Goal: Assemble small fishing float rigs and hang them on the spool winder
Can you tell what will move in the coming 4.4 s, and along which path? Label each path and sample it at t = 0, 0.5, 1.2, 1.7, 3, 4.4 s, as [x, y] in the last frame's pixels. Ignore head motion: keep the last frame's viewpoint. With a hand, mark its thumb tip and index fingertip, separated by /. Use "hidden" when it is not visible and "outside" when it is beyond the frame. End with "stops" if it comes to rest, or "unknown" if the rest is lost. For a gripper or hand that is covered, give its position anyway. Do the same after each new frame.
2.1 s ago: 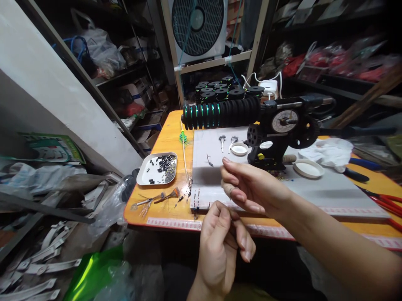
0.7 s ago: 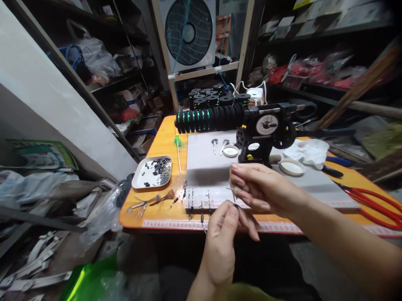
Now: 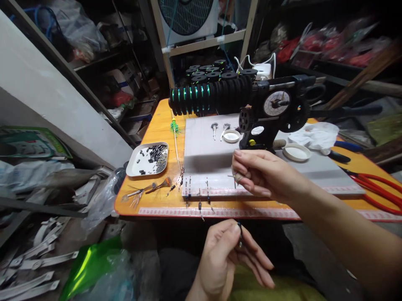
fishing line rig with small black float seat: [240, 235] [242, 234] [232, 184] [225, 195] [228, 225] [213, 248]
left hand: [237, 224]/[252, 250] [240, 226]/[258, 236] [229, 178]/[235, 163] [224, 193]/[236, 209] [221, 221]/[237, 238] [211, 260]/[201, 226]
right hand: [232, 152]/[245, 173] [234, 151]/[241, 172] [230, 156]/[219, 175] [222, 147]/[242, 172] [228, 143]/[243, 169] [211, 220]/[211, 237]

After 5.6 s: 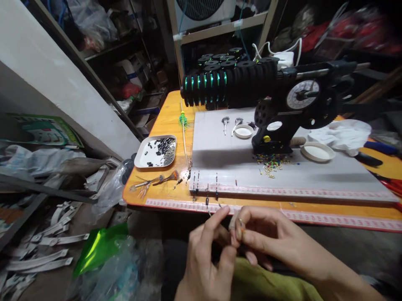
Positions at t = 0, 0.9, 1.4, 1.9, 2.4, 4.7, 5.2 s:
row of black foam spools on winder shaft: [229, 86] [229, 86] [229, 86] [229, 86] [229, 86] hidden [222, 92]
fishing line rig with small black float seat: [239, 236] hidden hidden [235, 225] [236, 227] hidden hidden
left hand: [229, 238]/[225, 207] [239, 187]/[253, 203] [236, 205]/[253, 223] [229, 206]/[246, 208] [228, 228]/[231, 221] unknown
right hand: [236, 234]/[237, 240] [239, 134]/[257, 156] [238, 135]/[253, 156] [239, 168]/[230, 184] [241, 204]/[239, 210] unknown

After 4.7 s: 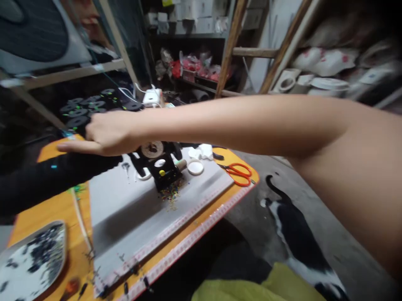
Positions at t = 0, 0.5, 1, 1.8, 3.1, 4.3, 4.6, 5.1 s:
row of black foam spools on winder shaft: hidden [85, 169] [93, 164] [59, 176] [53, 180] [54, 176] [70, 171] [72, 169]

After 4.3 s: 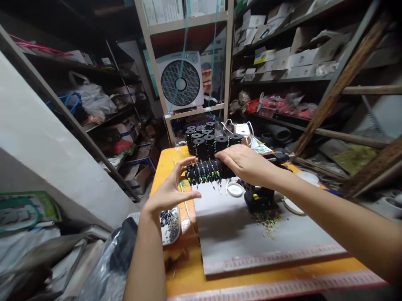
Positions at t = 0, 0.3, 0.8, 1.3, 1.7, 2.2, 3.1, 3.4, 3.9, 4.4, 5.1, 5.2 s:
row of black foam spools on winder shaft: [214, 170] [215, 169] [216, 168] [216, 168] [207, 170] [201, 172] [202, 171] [207, 168] [212, 171] stops
left hand: [200, 195]/[196, 161] [198, 185]/[192, 164] [199, 182]/[192, 162] [197, 180]/[190, 162] [196, 180]/[190, 162] [196, 180]/[190, 163] [196, 180]/[189, 164] [198, 183]/[188, 164] [197, 181]/[189, 160] [207, 184]/[203, 155] [206, 182]/[203, 162] [207, 182]/[203, 163]
right hand: [221, 154]/[220, 159] [276, 205]/[271, 202] [276, 235]/[272, 233] [261, 222]/[254, 222] [191, 163]/[189, 165] [187, 163]/[185, 168] [197, 170]/[189, 180] [193, 179]/[190, 183] [238, 184]/[217, 172] [295, 223]/[294, 223] [253, 177]/[250, 176] [233, 166]/[230, 166]

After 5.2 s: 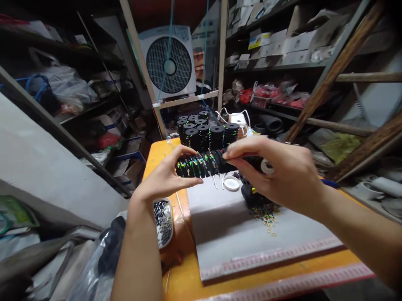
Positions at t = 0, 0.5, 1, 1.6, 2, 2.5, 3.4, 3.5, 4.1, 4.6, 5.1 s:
row of black foam spools on winder shaft: [210, 164] [203, 166] [200, 167] [198, 168] [208, 164] [211, 164] [213, 163] [210, 164] [200, 168] stops
left hand: [203, 179]/[197, 156] [202, 180]/[197, 157] [202, 181]/[198, 153] [202, 181]/[198, 158] [201, 180]/[198, 158] [199, 182]/[198, 156] [197, 182]/[194, 158] [197, 182]/[195, 158] [197, 183]/[194, 158] [197, 183]/[192, 162] [196, 183]/[191, 161]
right hand: [236, 160]/[232, 160] [206, 156]/[201, 162] [212, 159]/[200, 168] [212, 165]/[201, 177] [204, 184]/[200, 183] [292, 203]/[288, 207] [263, 203]/[259, 203] [237, 179]/[232, 183] [200, 157]/[196, 163] [198, 161]/[194, 166] [204, 169]/[194, 174]

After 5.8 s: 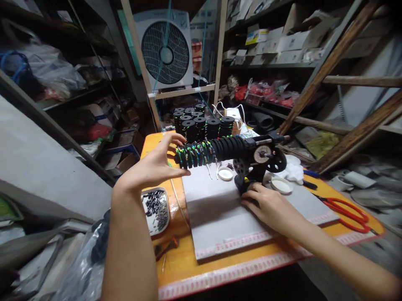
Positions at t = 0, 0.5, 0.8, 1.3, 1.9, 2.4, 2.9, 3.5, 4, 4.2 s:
row of black foam spools on winder shaft: [209, 152] [208, 151] [203, 153] [199, 154] [199, 156] [206, 150] [214, 150] [218, 151] stops
left hand: [190, 172]/[186, 145] [189, 169]/[184, 149] [190, 170]/[186, 149] [189, 170]/[185, 149] [188, 171]/[184, 149] [189, 169]/[185, 149] [206, 166]/[208, 142] [203, 165]/[215, 144] [203, 165]/[214, 143] [204, 165]/[213, 140]
right hand: [245, 198]/[243, 200] [234, 187]/[228, 188] [196, 146]/[192, 146] [190, 144]/[187, 148] [193, 150]/[185, 157] [209, 172]/[189, 171] [251, 203]/[251, 206] [247, 199]/[242, 202] [244, 199]/[240, 201] [248, 194]/[243, 197]

